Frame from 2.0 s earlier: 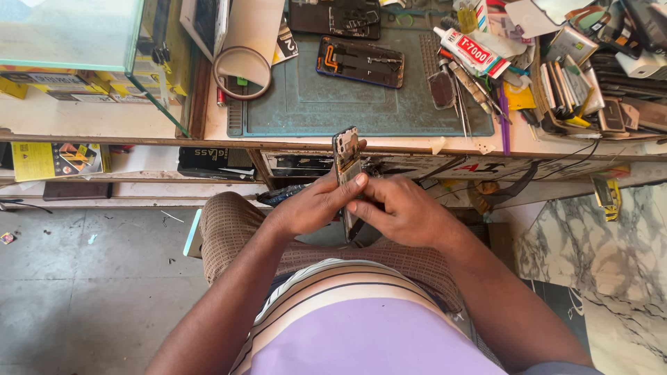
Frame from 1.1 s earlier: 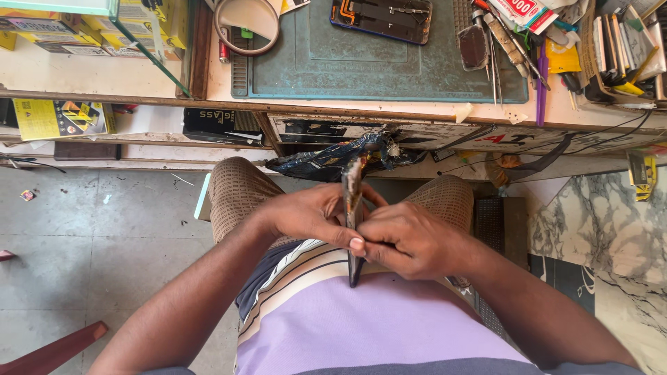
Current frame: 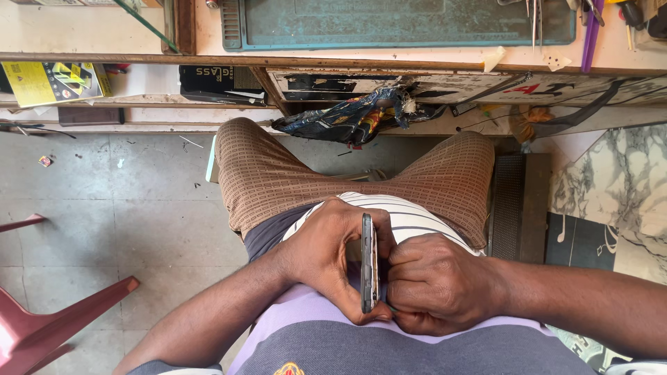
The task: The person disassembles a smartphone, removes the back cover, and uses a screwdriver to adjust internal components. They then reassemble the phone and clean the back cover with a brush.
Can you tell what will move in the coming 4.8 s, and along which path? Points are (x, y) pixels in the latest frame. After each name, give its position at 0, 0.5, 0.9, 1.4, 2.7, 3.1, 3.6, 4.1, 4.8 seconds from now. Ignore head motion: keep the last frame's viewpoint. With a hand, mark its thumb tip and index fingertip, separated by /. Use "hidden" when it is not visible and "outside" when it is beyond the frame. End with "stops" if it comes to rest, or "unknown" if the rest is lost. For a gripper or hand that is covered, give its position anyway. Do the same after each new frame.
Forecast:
opened smartphone with exposed frame: (368, 262) (362, 265) (337, 263) (350, 217) (353, 197) (345, 175) (367, 175) (368, 175) (340, 178)
white phone battery with yellow edges: (376, 266) (377, 271) (403, 276) (401, 202) (413, 193) (412, 193) (413, 199) (420, 194) (447, 167)
left hand: (382, 321)/(375, 258) (379, 316)/(374, 255) (374, 303)/(373, 241) (375, 268)/(372, 201) (388, 232)/(380, 146) (375, 182)/(374, 165) (383, 177)/(380, 174) (389, 181)/(386, 168) (362, 179)/(357, 167)
right hand: (390, 306)/(414, 306) (393, 308)/(426, 307) (440, 287)/(469, 293) (415, 237)/(426, 164) (415, 192)/(435, 172) (408, 197)/(422, 174) (417, 183)/(425, 181) (422, 181)/(421, 175) (470, 151)/(466, 140)

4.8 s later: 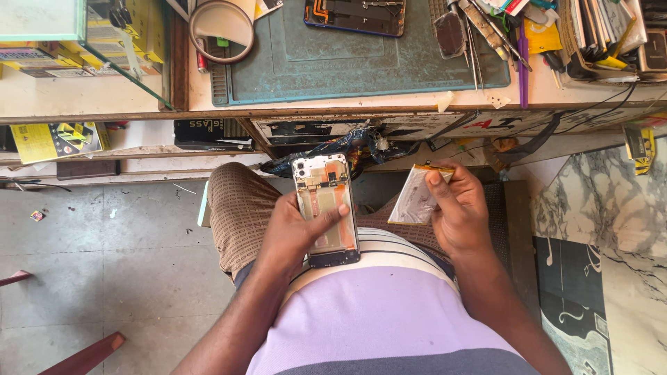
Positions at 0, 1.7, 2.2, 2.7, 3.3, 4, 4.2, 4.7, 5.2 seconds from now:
opened smartphone with exposed frame: (326, 210) (273, 217) (267, 219) (271, 212) (266, 215) (270, 202) (290, 191) (326, 183) (329, 182)
white phone battery with yellow edges: (420, 195) outside stops
left hand: (345, 210)/(340, 200) (289, 212)/(283, 199) (285, 212)/(278, 201) (286, 204)/(279, 192) (280, 209)/(275, 199) (282, 197)/(281, 182) (296, 195)/(296, 175) (305, 200)/(321, 169) (296, 186)/(322, 164)
right hand: (436, 179)/(432, 170) outside outside outside outside outside (291, 143)/(302, 123) (347, 185)/(348, 167) (353, 185)/(353, 165)

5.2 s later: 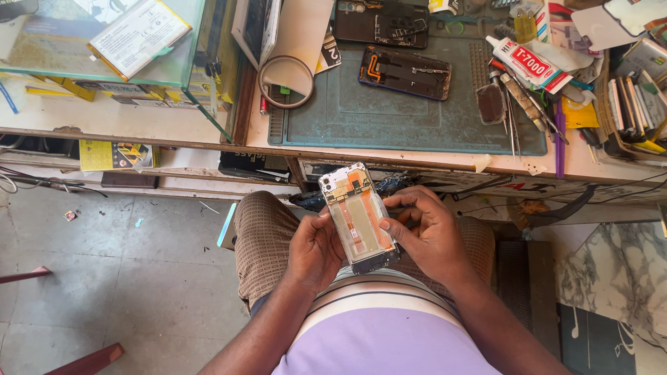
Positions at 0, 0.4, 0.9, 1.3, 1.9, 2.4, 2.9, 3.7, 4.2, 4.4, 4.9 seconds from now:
opened smartphone with exposed frame: (360, 218) (359, 218) (356, 219) (343, 222) (359, 158) (359, 166) (362, 167) (373, 180) (370, 179) (376, 184) (392, 194)
slim metal pry tool: hidden hidden hidden hidden hidden (530, 169) (435, 225) (427, 224) (434, 236) (440, 227) (461, 190)
left hand: (327, 217)/(352, 198) (352, 221)/(360, 203) (359, 222)/(359, 206) (349, 221)/(356, 197) (326, 130)/(364, 120) (319, 142)/(362, 122) (322, 151)/(363, 124) (337, 164)/(377, 137) (333, 164)/(375, 137) (337, 168)/(381, 143) (348, 169)/(399, 150)
right hand: (383, 224)/(385, 205) (383, 226)/(387, 207) (385, 228)/(383, 210) (494, 153)/(500, 145) (552, 108)/(548, 98) (513, 153)/(521, 151) (413, 211)/(425, 205) (405, 202)/(417, 199) (414, 218)/(425, 215) (421, 207)/(431, 201) (413, 198)/(420, 180)

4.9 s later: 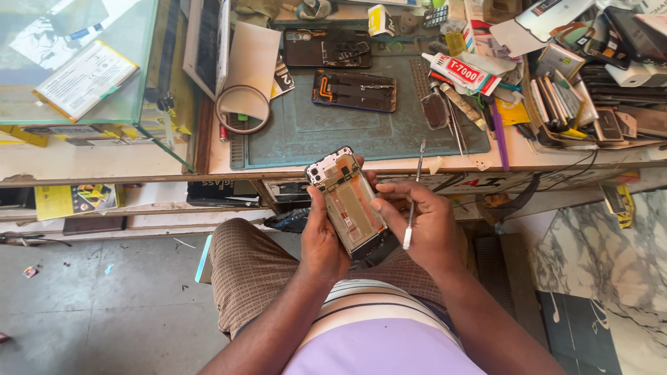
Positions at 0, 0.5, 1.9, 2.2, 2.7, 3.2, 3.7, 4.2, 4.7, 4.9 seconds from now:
opened smartphone with exposed frame: (352, 206) (356, 212) (359, 213) (359, 212) (361, 212) (353, 215) (348, 215) (349, 213) (351, 185) (355, 163)
slim metal pry tool: (415, 195) (417, 198) (424, 208) (425, 212) (450, 205) (536, 130) hidden hidden hidden hidden
left hand: (307, 188)/(353, 164) (353, 214)/(352, 187) (352, 227)/(352, 195) (345, 227)/(349, 193) (345, 216)/(350, 196) (340, 216)/(345, 196) (336, 216)/(338, 198) (339, 214)/(339, 196) (339, 194)/(339, 176) (328, 182)/(316, 159)
right hand: (372, 208)/(377, 190) (384, 211)/(387, 198) (391, 229)/(392, 208) (388, 234)/(392, 213) (441, 207)/(420, 192) (521, 109)/(509, 110) (471, 109)/(490, 110) (426, 158)/(428, 150) (383, 184)/(373, 170) (386, 158)/(378, 145)

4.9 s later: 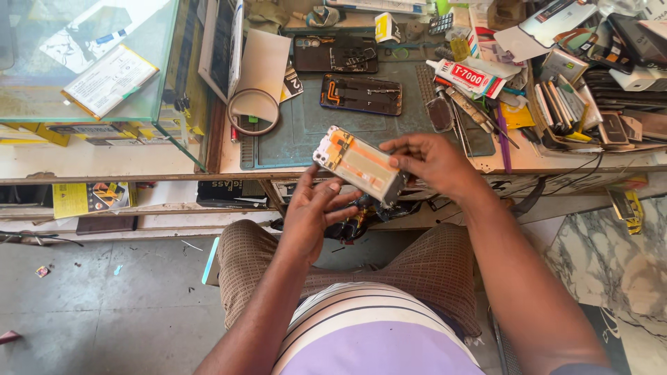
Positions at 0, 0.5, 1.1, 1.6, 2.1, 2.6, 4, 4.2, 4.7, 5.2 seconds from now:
opened smartphone with exposed frame: (361, 167) (352, 139) (356, 135) (358, 138) (358, 138) (358, 138) (357, 141) (357, 140) (351, 146) (347, 142)
small thin metal blade: hidden hidden hidden hidden hidden hidden (427, 98) (418, 128) (391, 147) (372, 135)
left hand: (334, 184)/(322, 162) (329, 163)/(308, 146) (335, 166)/(317, 151) (319, 126)/(307, 118) (312, 120)/(302, 123) (309, 123)/(301, 129) (332, 152)/(311, 132) (332, 151)/(309, 129) (334, 159)/(308, 125) (335, 156)/(312, 113)
right hand: (390, 162)/(382, 150) (375, 133)/(370, 118) (378, 127)/(376, 116) (410, 65)/(412, 64) (411, 49)/(418, 47) (410, 53)/(410, 50) (428, 94)/(425, 88) (412, 124)/(411, 122) (399, 148)/(396, 146) (376, 137)/(371, 129)

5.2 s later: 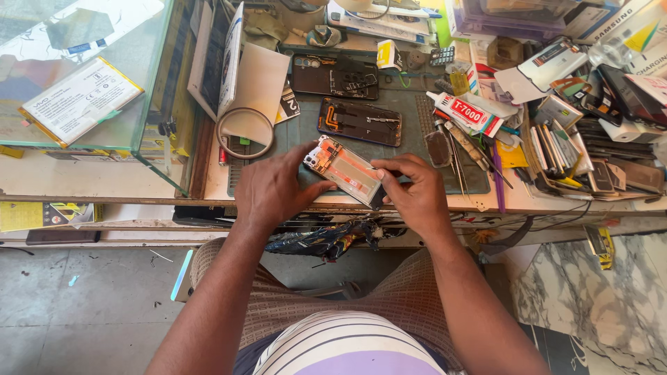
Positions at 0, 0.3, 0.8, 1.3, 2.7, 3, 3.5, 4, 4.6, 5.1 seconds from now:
small thin metal blade: (375, 170) (364, 163) (373, 170) (377, 174) (334, 172) (333, 172) (331, 175) (333, 177) (340, 181) (347, 187)
left hand: (335, 189)/(312, 140) (339, 191)/(312, 144) (341, 193)/(313, 148) (337, 208)/(337, 168) (340, 212)/(322, 183) (336, 219)/(321, 183) (338, 215)/(321, 182) (337, 212)/(322, 180) (320, 198)/(320, 181) (331, 207)/(317, 181)
right hand: (378, 173)/(374, 163) (368, 166)/(365, 153) (381, 172)/(381, 165) (383, 179)/(382, 169) (345, 176)/(344, 171) (342, 177)/(341, 172) (342, 179)/(341, 174) (345, 179)/(344, 177) (350, 185)/(348, 181) (354, 187)/(352, 183)

